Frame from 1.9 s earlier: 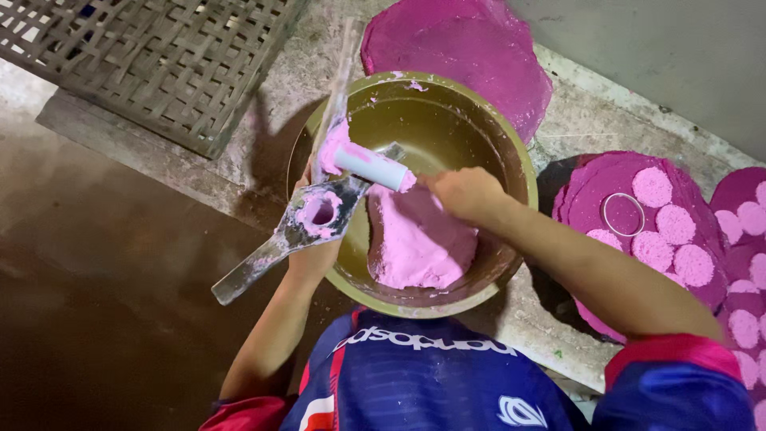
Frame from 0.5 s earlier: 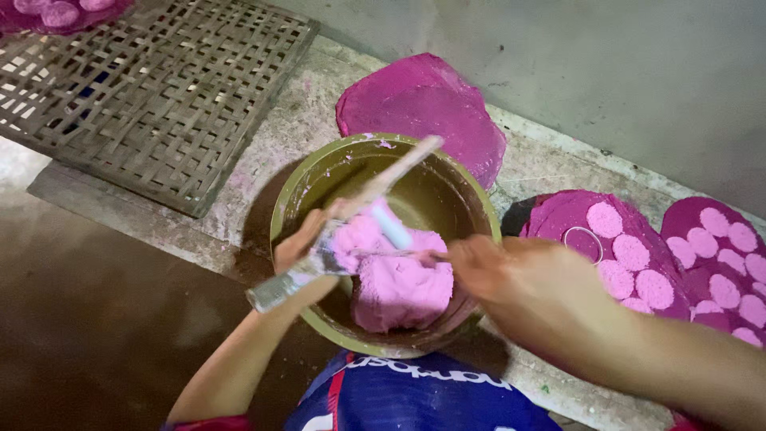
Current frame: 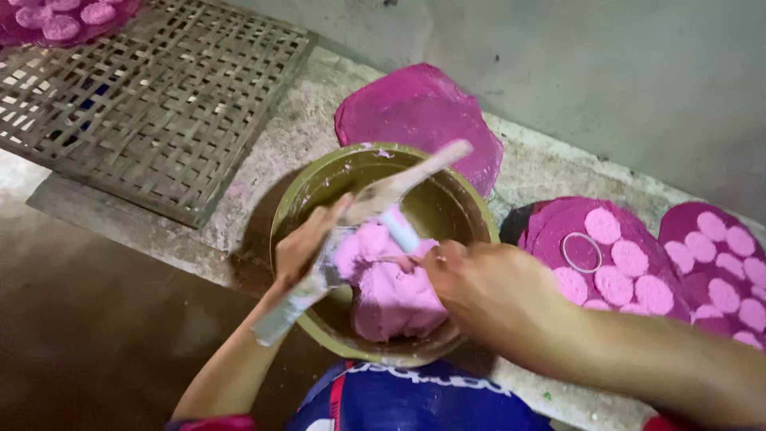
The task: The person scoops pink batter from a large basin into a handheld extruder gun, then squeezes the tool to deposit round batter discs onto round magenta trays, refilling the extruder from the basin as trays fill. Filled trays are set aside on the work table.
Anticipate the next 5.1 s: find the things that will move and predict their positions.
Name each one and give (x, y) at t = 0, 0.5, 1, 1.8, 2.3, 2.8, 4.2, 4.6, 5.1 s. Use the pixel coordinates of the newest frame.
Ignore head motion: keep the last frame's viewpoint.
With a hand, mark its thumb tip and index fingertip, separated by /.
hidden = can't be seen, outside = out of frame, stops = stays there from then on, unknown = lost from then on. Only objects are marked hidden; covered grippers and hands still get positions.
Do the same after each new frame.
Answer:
two-handled batter extruder with brass nozzle: (345, 237) (338, 223) (349, 229) (320, 180) (327, 180) (434, 255) (702, 358) (713, 350) (720, 354)
metal spoon: (395, 260) (389, 237) (389, 252) (369, 249) (381, 243) (417, 321) stops
white ring mold: (582, 253) (582, 253) (582, 253) (582, 253) (582, 253) (582, 253) (582, 253) (582, 253) (586, 306)
round magenta mesh tray with batter discs: (604, 266) (604, 266) (604, 266) (604, 266) (604, 266) (604, 266) (618, 291) (629, 297) (646, 292)
left hand: (354, 237)/(343, 190) (346, 235)/(350, 201) (350, 246)/(353, 206) (338, 206)/(301, 157) (335, 196)/(309, 151) (415, 302)/(431, 279) (579, 238)/(555, 217) (553, 308)/(524, 272) (569, 309)/(573, 290)
right hand: (455, 283)/(447, 262) (472, 264)/(454, 240) (465, 288)/(448, 256) (393, 271)/(383, 240) (406, 266)/(396, 247) (503, 260)/(498, 195) outside/(681, 413) outside/(672, 384) outside/(674, 381)

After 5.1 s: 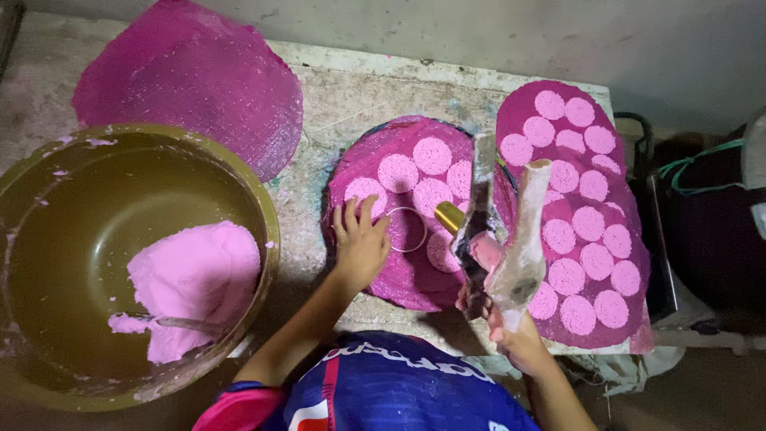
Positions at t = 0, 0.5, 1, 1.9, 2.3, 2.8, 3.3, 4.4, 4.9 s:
two-handled batter extruder with brass nozzle: (498, 245) (429, 261) (431, 215) (406, 193) (419, 201) (405, 192) (507, 204) (560, 265) (468, 238)
white ring mold: (405, 229) (401, 230) (401, 230) (401, 230) (401, 230) (401, 230) (402, 229) (378, 250) (378, 250)
left hand: (387, 237)/(388, 216) (346, 175)/(407, 158) (353, 162)/(362, 150) (333, 127)/(342, 132) (341, 141)/(353, 142) (328, 122)/(348, 128) (401, 259)/(399, 195) (376, 265)/(332, 228) (348, 202)/(331, 172)
right hand: (497, 334)/(474, 281) (493, 290)/(447, 304) (483, 223)/(473, 260) (440, 212)/(448, 240) (451, 213)/(462, 249) (445, 211)/(448, 230) (544, 262)/(491, 236) (584, 325)/(524, 290) (510, 275)/(468, 287)

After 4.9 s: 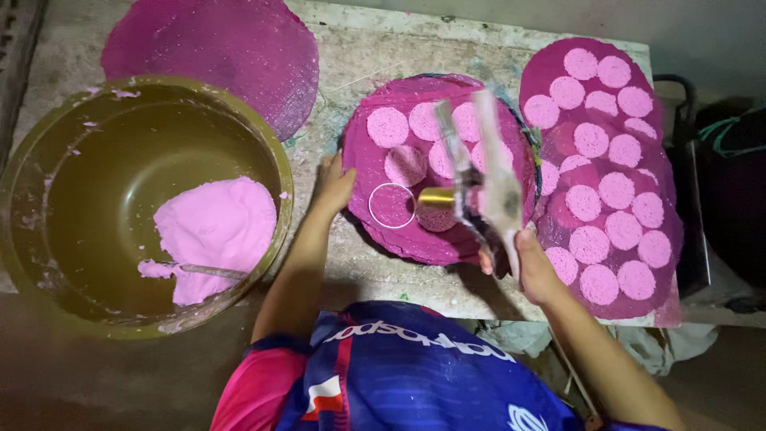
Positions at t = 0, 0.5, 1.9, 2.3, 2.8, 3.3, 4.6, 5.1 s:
two-handled batter extruder with brass nozzle: (485, 194) (413, 188) (392, 166) (384, 167) (513, 162) (324, 84) (268, 122) (268, 122)
white ring mold: (391, 205) (391, 205) (391, 205) (391, 205) (392, 204) (323, 270) hidden (307, 278)
round magenta mesh tray with batter discs: (433, 170) (434, 165) (434, 165) (434, 165) (434, 165) (434, 165) (440, 187) (454, 196)
left hand: (362, 158)/(346, 128) (299, 123)/(326, 132) (291, 109)/(316, 122) (277, 104)/(310, 109) (407, 230)/(373, 172) (344, 290)/(314, 233) (373, 151)/(356, 111) (378, 158)/(382, 131)
right hand: (527, 231)/(483, 246) (453, 186)/(468, 231) (426, 174)/(441, 194) (422, 177)/(425, 188) (537, 216)/(490, 220) (344, 130)/(362, 112) (512, 194)/(524, 186) (515, 196)/(522, 187)

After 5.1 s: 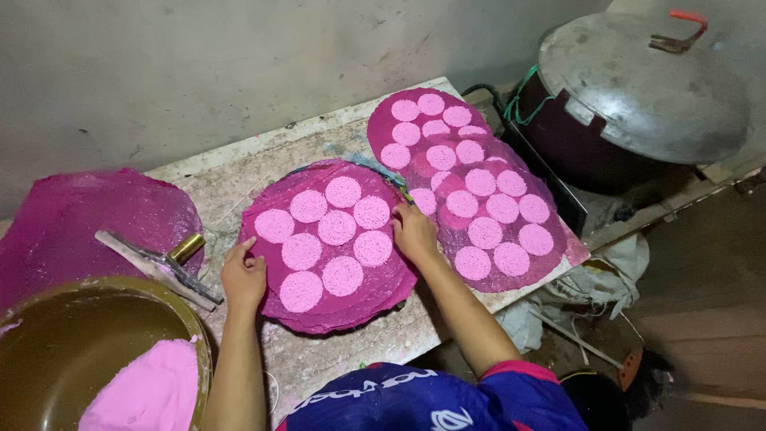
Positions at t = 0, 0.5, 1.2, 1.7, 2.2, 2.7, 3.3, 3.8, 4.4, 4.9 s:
two-handled batter extruder with brass nozzle: (162, 266) (162, 266) (162, 266) (162, 266) (164, 251) (153, 215) (311, 268) (336, 392) outside outside
metal spoon: outside outside outside outside outside outside outside outside (156, 315) (192, 377)
white ring mold: (266, 393) (266, 393) (266, 393) (266, 393) (266, 393) (295, 340) (298, 296) (301, 262) stops
round magenta mesh tray with batter discs: (328, 243) (337, 240) (523, 235) (492, 222) (193, 335) stops
left hand: (264, 247)/(257, 224) (272, 238)/(266, 211) (453, 198)/(472, 181) (330, 230)/(330, 206) (253, 370)/(236, 360) (270, 346)/(259, 343) (314, 288)/(299, 256) outside/(299, 410) outside outside
right hand: (393, 219)/(394, 209) (398, 205)/(401, 200) (566, 265)/(565, 263) (510, 247)/(514, 238) (190, 273)/(184, 252) (170, 239)/(178, 212) (365, 282)/(357, 267) (338, 389)/(336, 351) (41, 337)/(3, 359) (151, 390)/(153, 381)

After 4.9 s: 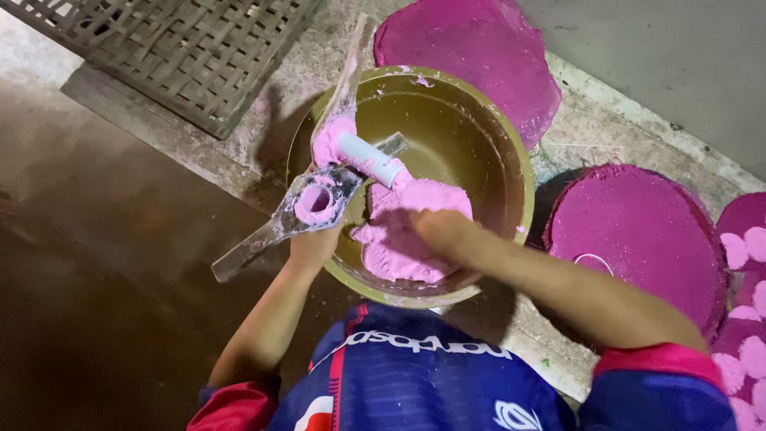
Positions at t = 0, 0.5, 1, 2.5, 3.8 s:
two-handled batter extruder with brass nozzle: (326, 180) (328, 183) (402, 217) (405, 182) (410, 186)
metal spoon: (393, 227) (427, 252) (463, 220) (466, 202) (430, 209)
left hand: (344, 206)/(341, 192) (347, 201)/(346, 189) (404, 229)/(401, 173) (421, 208)/(423, 165) (412, 201)/(418, 155)
right hand: (422, 236)/(423, 230) (455, 279)/(451, 263) (522, 251)/(494, 230) (563, 246)/(542, 214) (459, 231)/(460, 213)

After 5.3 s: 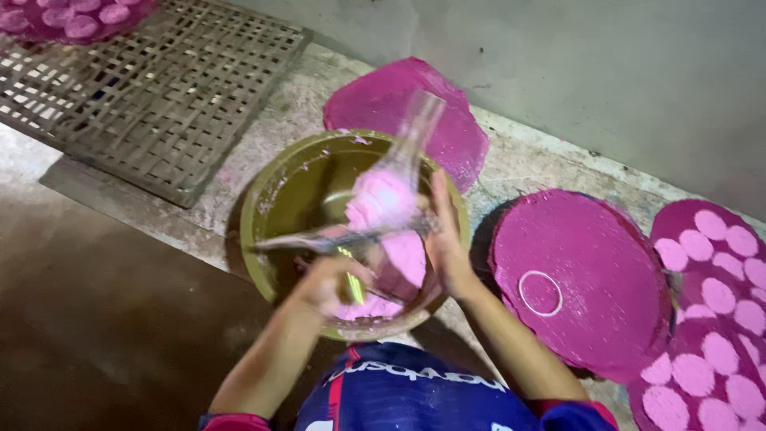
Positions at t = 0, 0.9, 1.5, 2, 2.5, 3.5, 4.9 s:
two-handled batter extruder with brass nozzle: (377, 221) (609, 373) (642, 330) (595, 295) (591, 297) (580, 284) (748, 367)
left hand: (363, 265)/(374, 255) (613, 402)/(608, 360) (569, 260)/(606, 233) (517, 231)/(531, 220) (516, 231)/(528, 228) (517, 211)/(534, 213) (506, 264)/(491, 224)
right hand: (425, 229)/(431, 180) outside/(684, 367) (702, 362)/(640, 378) (649, 311)/(617, 349) (637, 314)/(628, 362) (622, 305)/(616, 345) outside/(680, 381)

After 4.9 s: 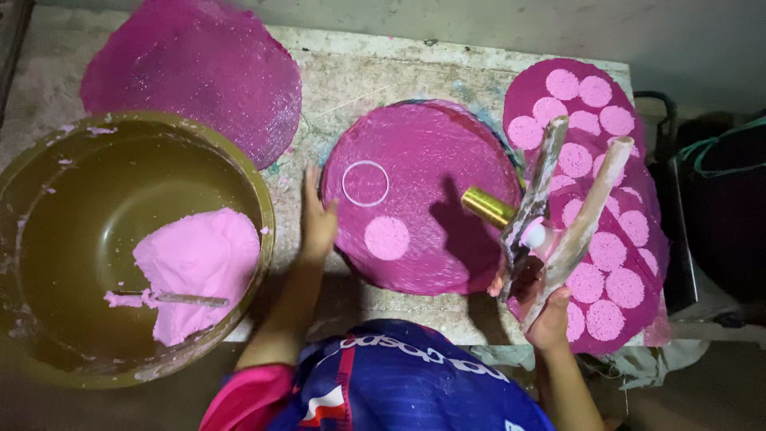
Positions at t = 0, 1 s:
two-handled batter extruder with brass nozzle: (551, 227) (422, 244)
left hand: (339, 197)/(310, 158) (335, 177)/(378, 158)
right hand: (572, 293)/(507, 259) (474, 255)/(455, 288)

